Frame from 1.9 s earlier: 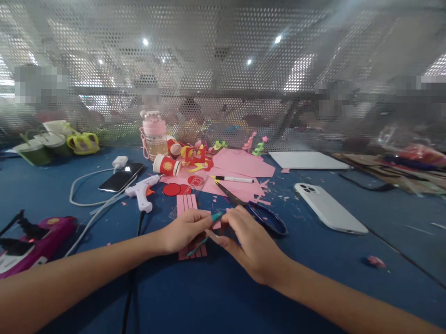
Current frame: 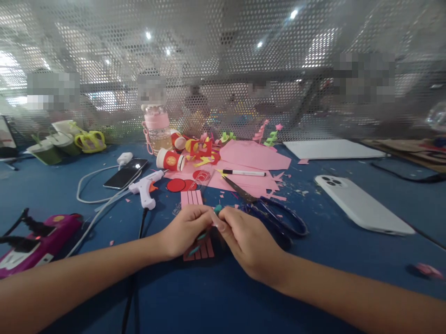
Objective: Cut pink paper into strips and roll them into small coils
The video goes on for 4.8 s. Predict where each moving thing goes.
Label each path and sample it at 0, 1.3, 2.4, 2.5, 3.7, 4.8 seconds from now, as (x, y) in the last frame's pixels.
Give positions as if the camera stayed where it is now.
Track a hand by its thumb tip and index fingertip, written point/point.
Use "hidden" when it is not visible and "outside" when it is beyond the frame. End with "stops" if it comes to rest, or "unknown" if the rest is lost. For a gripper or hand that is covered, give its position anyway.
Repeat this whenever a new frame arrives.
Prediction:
small pink paper strip: (215, 222) (209, 207) (207, 208) (207, 208) (207, 216) (211, 211)
left hand: (222, 211)/(214, 229) (202, 197)/(208, 209) (200, 199)/(206, 209) (200, 199)/(207, 210) (201, 205)/(201, 221) (208, 204)/(207, 215)
right hand: (217, 217)/(221, 234) (211, 198)/(206, 216) (208, 198)/(198, 217) (209, 199)/(197, 216) (210, 207)/(212, 233) (210, 196)/(204, 217)

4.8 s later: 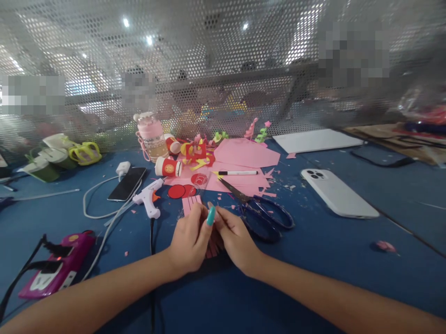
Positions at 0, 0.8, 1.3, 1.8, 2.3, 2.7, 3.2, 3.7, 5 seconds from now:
left hand: (211, 215)/(210, 224) (223, 229)/(210, 230) (212, 218)/(210, 230) (208, 214)/(205, 228) (206, 217)/(208, 228) (207, 220)/(214, 226) (210, 221)/(215, 228) (202, 214)/(204, 226) (209, 217)/(211, 229)
right hand: (211, 209)/(208, 226) (209, 217)/(213, 231) (211, 214)/(217, 230) (210, 211)/(214, 229) (210, 214)/(216, 235) (212, 216)/(213, 235) (213, 219)/(217, 240) (214, 215)/(215, 231) (211, 218)/(210, 235)

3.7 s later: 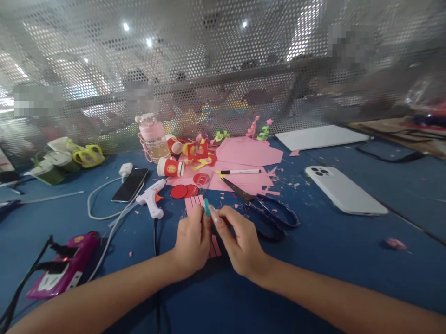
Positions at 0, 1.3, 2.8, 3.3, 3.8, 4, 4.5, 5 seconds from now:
small pink paper strip: (211, 219) (212, 225) (212, 209) (213, 211) (209, 208) (209, 208) hidden hidden
pink paper rectangle with black lines: (201, 226) (201, 226) (201, 226) (201, 226) (200, 220) (199, 221) (207, 204) (214, 207)
left hand: (205, 213)/(207, 225) (211, 217)/(214, 228) (214, 210)/(219, 200) (192, 188)/(196, 180) (207, 212)/(198, 190) (204, 219)/(203, 197) (205, 216)/(210, 190) (225, 240)/(214, 193)
right hand: (216, 214)/(218, 230) (214, 218)/(213, 234) (228, 190)/(225, 205) (219, 204)/(221, 212) (219, 213)/(211, 207) (217, 216)/(208, 201) (218, 204)/(210, 195) (226, 207)/(207, 195)

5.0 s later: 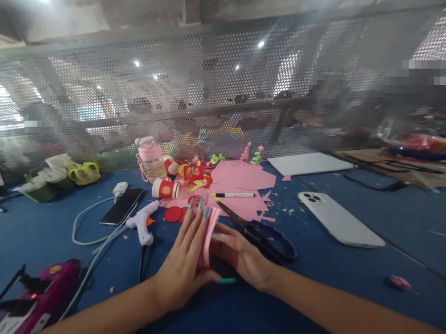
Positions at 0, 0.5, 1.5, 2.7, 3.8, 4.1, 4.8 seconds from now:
pink paper rectangle with black lines: (208, 237) (209, 242) (202, 231) (218, 236) (201, 225) (199, 222) (186, 201)
left hand: (221, 276)/(209, 220) (210, 239)/(201, 202) (208, 235)/(203, 207) (200, 249)/(219, 246) (207, 239)/(200, 205) (209, 238)/(203, 209) (200, 225)/(192, 183)
right hand: (220, 236)/(202, 222) (215, 235)/(210, 229) (216, 233)/(212, 228) (233, 217)/(218, 224) (217, 232)/(214, 227) (215, 232)/(211, 226) (258, 230)/(266, 219)

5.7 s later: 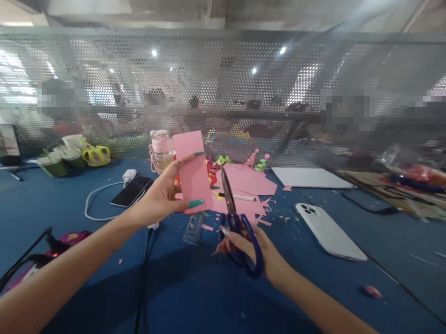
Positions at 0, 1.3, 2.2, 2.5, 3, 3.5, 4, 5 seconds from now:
blue-handled scissors: (233, 218) (229, 232) stops
left hand: (197, 203)/(196, 156) (199, 201)/(194, 151) (205, 202)/(198, 154) stops
right hand: (221, 229)/(229, 235) (229, 243)/(228, 254) (229, 243)/(227, 254) (230, 242)/(228, 254) (229, 241)/(227, 253) (228, 243)/(229, 255) (228, 243)/(232, 257) (226, 244)/(226, 256)

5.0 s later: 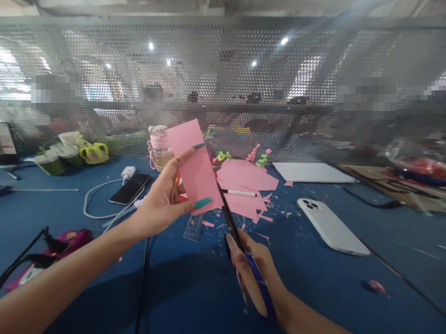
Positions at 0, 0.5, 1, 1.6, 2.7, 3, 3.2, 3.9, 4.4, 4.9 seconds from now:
blue-handled scissors: (233, 229) (245, 218) (254, 214) (254, 213) (249, 216) (260, 227) stops
pink paper rectangle with black lines: (194, 167) (195, 169) (201, 213) (189, 219) (194, 226) (202, 246) (212, 230) (224, 208) stops
left hand: (205, 202)/(197, 148) (205, 203)/(198, 149) (203, 194)/(208, 186) (196, 203)/(202, 213) (199, 209)/(218, 218) (212, 235)/(228, 255) (215, 230)/(228, 227) (204, 210)/(202, 200) (202, 204)/(201, 203) (209, 212)/(206, 206)
right hand: (228, 242)/(227, 254) (241, 222)/(238, 236) (249, 216)/(263, 213) (257, 218)/(261, 211) (247, 211)/(246, 211) (230, 220)/(234, 236) (231, 217)/(244, 231) (245, 207)/(248, 213) (244, 207)/(248, 213) (245, 208)/(245, 211)

